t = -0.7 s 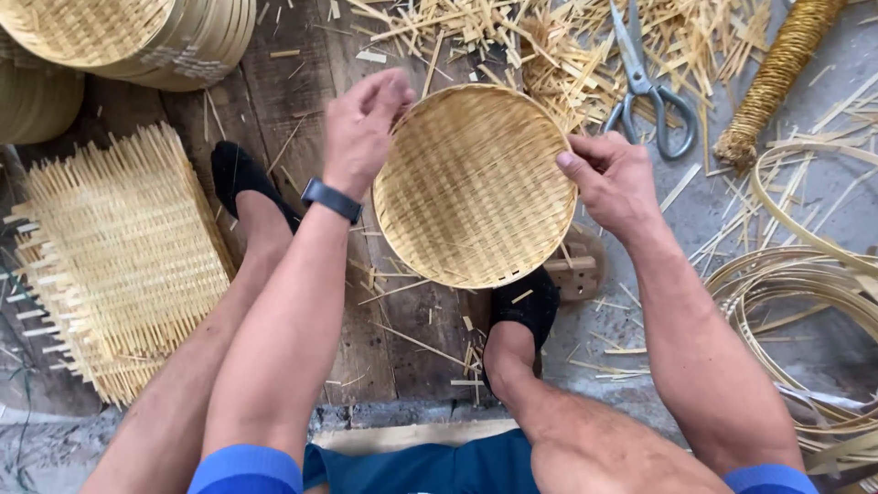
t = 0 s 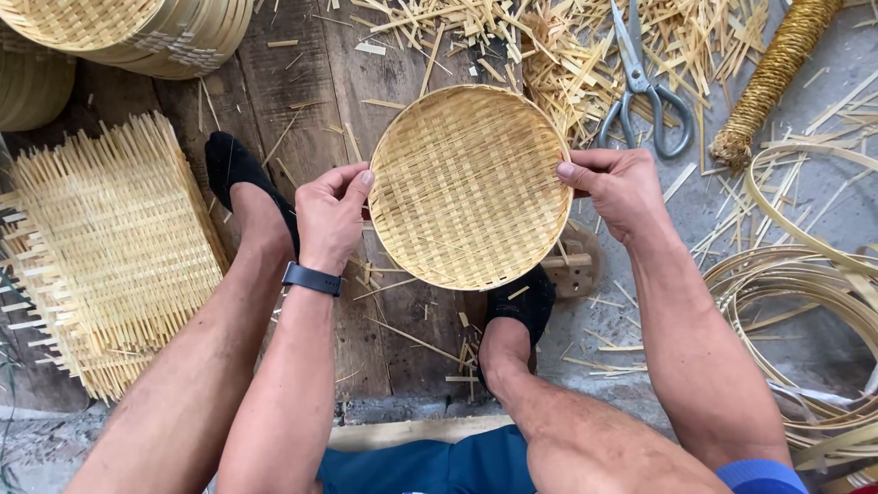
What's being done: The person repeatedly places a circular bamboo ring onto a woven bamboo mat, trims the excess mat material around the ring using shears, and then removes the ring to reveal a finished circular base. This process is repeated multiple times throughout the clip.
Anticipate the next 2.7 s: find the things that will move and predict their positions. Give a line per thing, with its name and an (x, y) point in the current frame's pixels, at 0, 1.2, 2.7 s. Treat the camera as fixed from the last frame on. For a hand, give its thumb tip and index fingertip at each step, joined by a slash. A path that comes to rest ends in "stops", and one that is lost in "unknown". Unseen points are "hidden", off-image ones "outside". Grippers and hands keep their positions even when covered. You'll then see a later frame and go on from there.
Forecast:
round woven bamboo tray: (469, 187) (494, 220) (511, 255)
left hand: (368, 173)/(373, 166) (476, 112)/(489, 115) (472, 132)/(485, 125)
right hand: (559, 168)/(557, 154) (509, 115)/(509, 119) (522, 140)/(505, 116)

